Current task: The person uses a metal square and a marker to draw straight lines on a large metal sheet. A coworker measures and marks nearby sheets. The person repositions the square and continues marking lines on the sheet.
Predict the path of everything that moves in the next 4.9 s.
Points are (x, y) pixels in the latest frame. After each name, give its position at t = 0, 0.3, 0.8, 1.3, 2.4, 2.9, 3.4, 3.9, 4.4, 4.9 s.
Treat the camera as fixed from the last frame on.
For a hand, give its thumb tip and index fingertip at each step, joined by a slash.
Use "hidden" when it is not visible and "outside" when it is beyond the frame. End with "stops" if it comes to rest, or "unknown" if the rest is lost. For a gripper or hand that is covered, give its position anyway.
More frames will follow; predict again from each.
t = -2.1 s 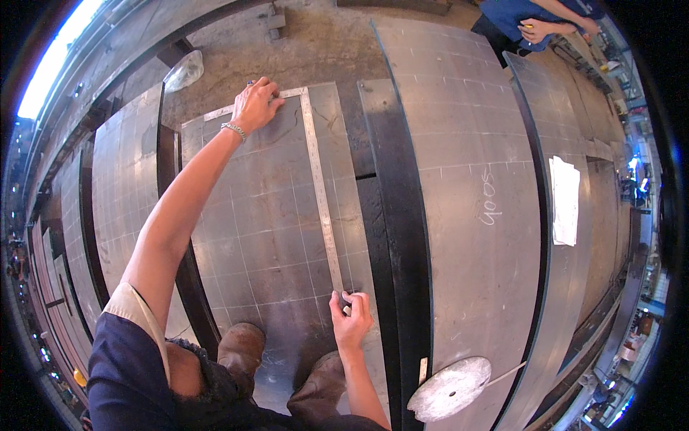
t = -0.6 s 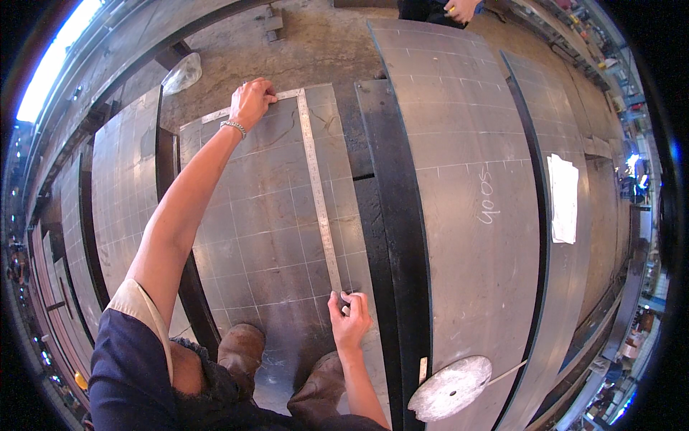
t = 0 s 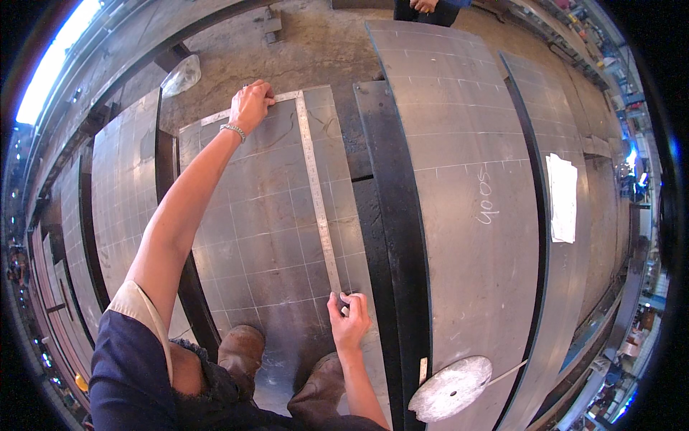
L-shaped metal square: (312, 169) (311, 169) (312, 169) (316, 171) (317, 173) (320, 166) (317, 157) (341, 137) (389, 98) (386, 118)
white chalk marker: (344, 311) (344, 311) (345, 310) (352, 162) hidden (365, 194) (347, 273) hidden hidden hidden
left hand: (272, 100)/(269, 98) (274, 101)/(268, 98) (304, 136)/(269, 102) (306, 139)/(272, 103) (306, 143)/(276, 107) (311, 138)/(281, 100) (253, 107)/(251, 102) (248, 111)/(247, 104) (271, 44)/(273, 39) (258, 31)/(261, 22)
right hand: (333, 294)/(344, 299) (333, 295)/(343, 299) (333, 295)/(344, 298) (349, 172)/(353, 171) (315, 143)/(314, 131) (362, 208)/(369, 193) (335, 289)/(352, 283) (393, 255)/(410, 249) (440, 245)/(454, 230) (427, 272)/(433, 267)

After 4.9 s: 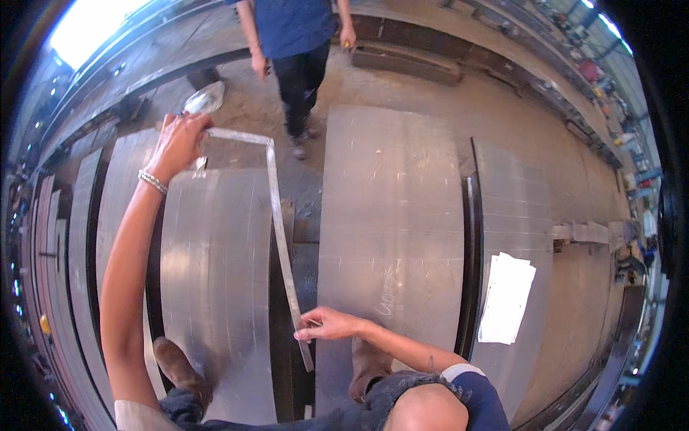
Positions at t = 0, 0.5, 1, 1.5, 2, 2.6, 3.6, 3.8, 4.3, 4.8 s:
L-shaped metal square: (278, 215) (280, 213) (337, 214) (331, 206) (340, 209) (342, 211) (331, 203) (332, 205) (333, 204) (341, 196)
left hand: (202, 136)/(207, 126) (152, 138)/(155, 119) (245, 132)/(246, 123) (279, 131)/(283, 124) (291, 144)/(296, 134) (297, 145)/(301, 135) (333, 158)/(315, 138) (334, 158)/(315, 135) (336, 159)/(317, 135) (345, 158)/(329, 127)
right hand: (297, 337)/(313, 336) (333, 306)/(335, 300) (371, 312)/(379, 311) (324, 300)/(336, 293) (343, 299)/(355, 292) (397, 310)/(404, 310) (323, 299)/(332, 290) (323, 300)/(331, 291) (325, 301)/(334, 290) (334, 299)/(341, 289)

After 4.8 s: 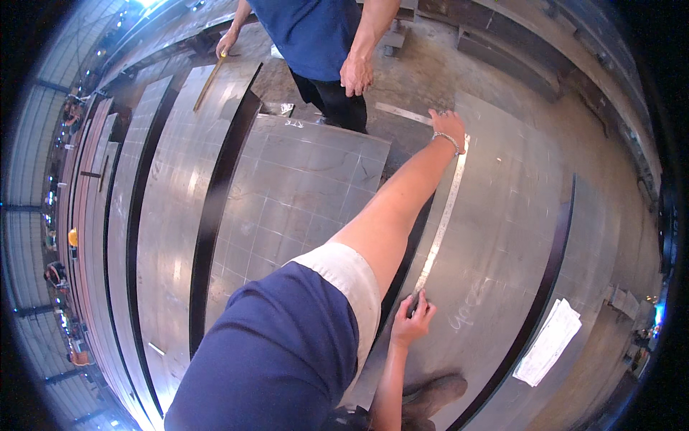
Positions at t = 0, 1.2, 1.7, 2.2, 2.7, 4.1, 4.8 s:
left hand: (463, 153)/(453, 114) (460, 150)/(462, 128) (457, 147)/(459, 127) (455, 147)/(458, 128) (454, 142)/(458, 124) (453, 141)/(457, 124) (450, 131)/(456, 124)

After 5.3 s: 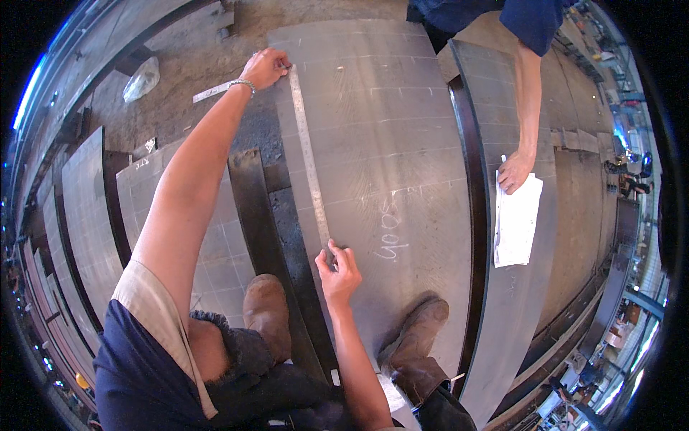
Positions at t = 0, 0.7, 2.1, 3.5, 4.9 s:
white chalk marker: hidden hidden hidden (343, 203) (308, 88)
left hand: (284, 73)/(285, 65) (295, 121)/(289, 66) (296, 119)/(289, 66) (297, 123)/(290, 67) (300, 116)/(295, 70)
right hand: (324, 252)/(331, 244) (325, 250)/(332, 243) (325, 250)/(332, 242) (343, 203)/(345, 202) (312, 92)/(315, 94)

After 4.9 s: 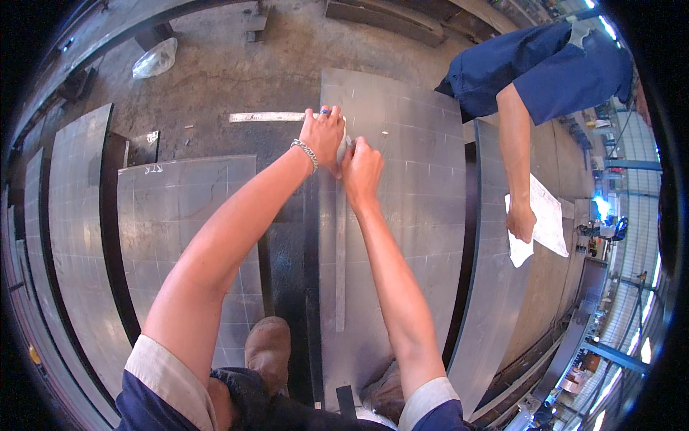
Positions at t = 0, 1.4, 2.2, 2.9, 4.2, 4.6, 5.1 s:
L-shaped metal square: (341, 199) (344, 195) (365, 199) stops
white chalk marker: (350, 143) (349, 297) (362, 313) stops
left hand: (331, 167)/(338, 118) (336, 173)/(342, 116) (347, 123)/(354, 117) (347, 118)/(348, 114) stops
right hand: (353, 149)/(354, 151) (344, 303)/(355, 298) (356, 307)/(366, 306) stops

